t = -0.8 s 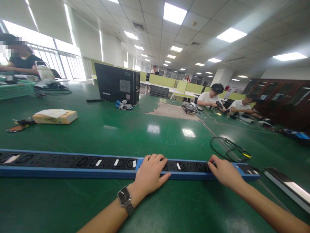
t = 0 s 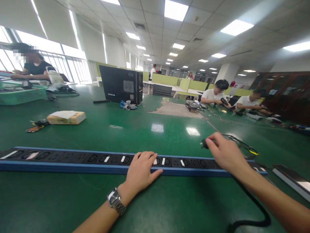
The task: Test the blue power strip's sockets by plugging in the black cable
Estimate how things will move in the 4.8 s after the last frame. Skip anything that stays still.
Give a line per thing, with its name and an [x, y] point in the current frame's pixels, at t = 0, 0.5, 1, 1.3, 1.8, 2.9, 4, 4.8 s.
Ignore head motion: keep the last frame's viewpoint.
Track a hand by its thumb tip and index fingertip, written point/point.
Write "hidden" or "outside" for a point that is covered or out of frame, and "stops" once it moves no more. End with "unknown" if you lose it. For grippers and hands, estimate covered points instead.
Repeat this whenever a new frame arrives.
thick black power cable with plug: [253, 198] [208, 194] [200, 198] [201, 199] [200, 195] [207, 187] [157, 203] [147, 219]
left hand: [161, 171]/[158, 157] [161, 172]/[158, 157] [161, 173]/[158, 158] [161, 172]/[158, 157] [161, 173]/[158, 158] [149, 168]/[146, 152] [138, 154]/[140, 155] [149, 160]/[147, 160]
right hand: [204, 145]/[205, 148] [180, 156]/[180, 160] [176, 157]/[179, 159] [178, 157]/[181, 160] [176, 156]/[178, 157] [177, 140]/[180, 141] [199, 177]/[200, 192] [183, 186]/[189, 198]

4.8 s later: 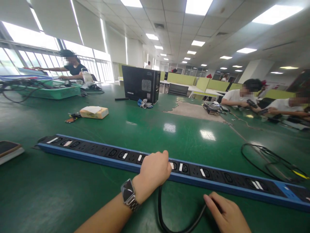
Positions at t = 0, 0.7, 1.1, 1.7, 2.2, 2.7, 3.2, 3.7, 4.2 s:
thick black power cable with plug: [163, 225] [169, 209] [121, 226] [129, 218] [133, 199] [72, 200] [59, 201] [64, 194] [63, 199]
left hand: [167, 161]/[164, 161] [167, 143]/[165, 143] [134, 152]/[133, 152] [136, 155]/[136, 155] [126, 135]/[126, 134] [85, 142]/[87, 141] [85, 142]/[86, 143] [85, 141]/[85, 143] [86, 144]/[86, 146]
right hand: [205, 198]/[210, 213] [203, 193]/[198, 176] [173, 207]/[167, 198] [177, 197]/[176, 177] [176, 193]/[173, 175] [119, 211]/[116, 200] [107, 214]/[106, 208] [111, 211]/[108, 203] [111, 213]/[108, 203]

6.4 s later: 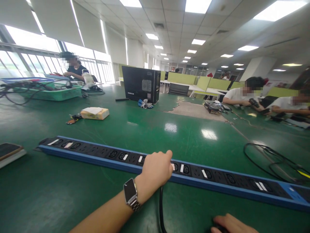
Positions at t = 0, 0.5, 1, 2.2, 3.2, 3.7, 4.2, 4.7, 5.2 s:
thick black power cable with plug: [161, 217] [189, 220] [218, 220] [226, 219] [273, 217] outside outside outside outside
left hand: [169, 163]/[168, 161] [184, 147]/[181, 145] [211, 173]/[201, 171] [192, 185]/[188, 162] [190, 184]/[188, 161] stops

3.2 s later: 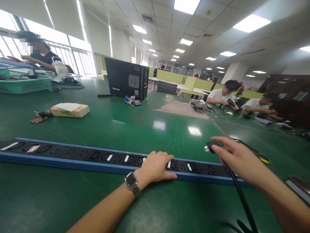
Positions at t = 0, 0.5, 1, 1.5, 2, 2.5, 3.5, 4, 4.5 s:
thick black power cable with plug: [242, 197] [283, 205] [268, 210] [257, 213] [248, 209] [292, 223] outside outside [260, 172]
right hand: [214, 146]/[211, 142] [232, 169]/[229, 167] unknown

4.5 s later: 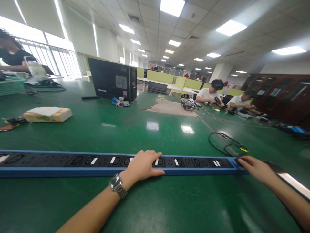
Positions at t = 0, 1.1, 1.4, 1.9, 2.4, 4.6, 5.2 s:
thick black power cable with plug: [238, 161] [240, 159] [278, 168] [193, 191] [186, 193] [142, 197] outside
left hand: [163, 173]/[162, 154] [159, 174]/[157, 155] [155, 173]/[153, 155] [155, 175]/[153, 155] [154, 173]/[153, 156] [124, 145]/[125, 143] [135, 157]/[134, 159]
right hand: [239, 159]/[239, 159] [236, 158]/[241, 164] [248, 138]/[250, 141] [173, 154]/[173, 159] [172, 154]/[174, 158] [197, 172]/[205, 190] [170, 180]/[172, 194]

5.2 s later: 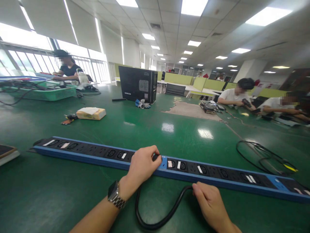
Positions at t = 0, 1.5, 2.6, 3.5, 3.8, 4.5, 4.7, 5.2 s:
thick black power cable with plug: [144, 225] [149, 224] [147, 217] [117, 221] [113, 224] [114, 225] [113, 223] [109, 206]
left hand: [160, 156]/[159, 158] [166, 158]/[165, 156] [165, 158]/[164, 160] [131, 149]/[129, 153] [131, 149]/[129, 154] [134, 152]/[133, 154] [134, 153]/[133, 154] [133, 148]/[132, 151]
right hand: [195, 186]/[197, 201] [196, 186]/[196, 199] [192, 184]/[186, 172] [170, 212]/[167, 205] [170, 213]/[167, 207] [171, 212]/[169, 207] [171, 211]/[168, 206] [171, 209]/[167, 193]

